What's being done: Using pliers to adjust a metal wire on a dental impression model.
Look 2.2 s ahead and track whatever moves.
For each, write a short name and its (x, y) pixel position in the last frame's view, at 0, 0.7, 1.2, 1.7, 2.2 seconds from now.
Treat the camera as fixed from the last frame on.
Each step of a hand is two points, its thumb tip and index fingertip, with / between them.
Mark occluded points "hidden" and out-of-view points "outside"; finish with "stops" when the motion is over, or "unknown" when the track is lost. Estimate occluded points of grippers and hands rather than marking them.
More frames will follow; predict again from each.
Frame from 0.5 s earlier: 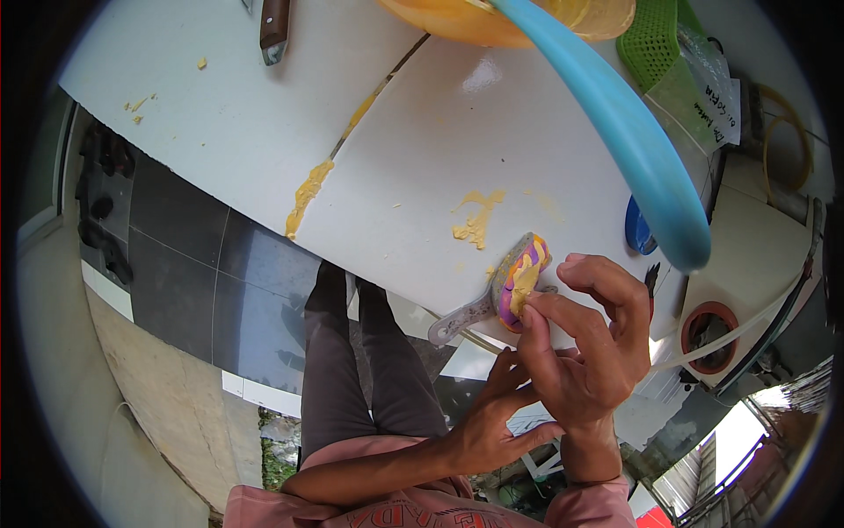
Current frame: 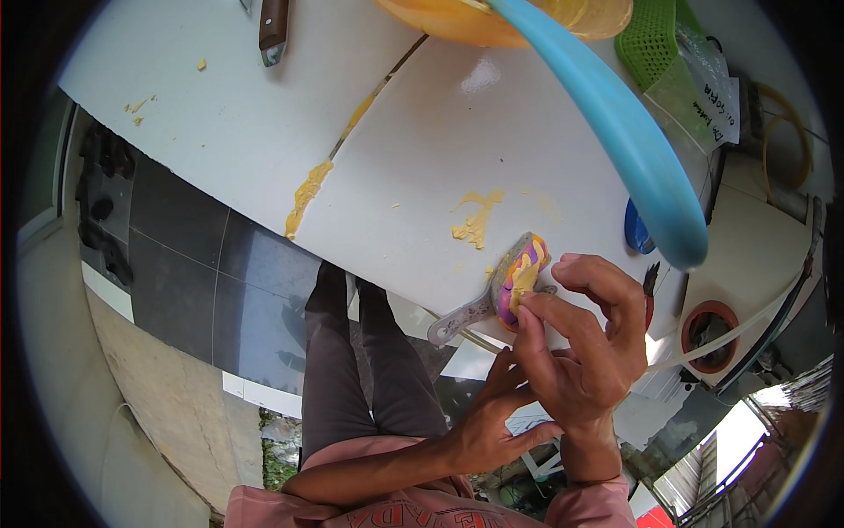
left hand: (557, 436)/(562, 388) (419, 339)/(405, 297) (464, 342)/(469, 294) (469, 339)/(462, 280) (475, 345)/(458, 265)
right hand: (525, 311)/(536, 298) (589, 315)/(639, 281) (599, 309)/(642, 283) (601, 309)/(642, 283) unknown

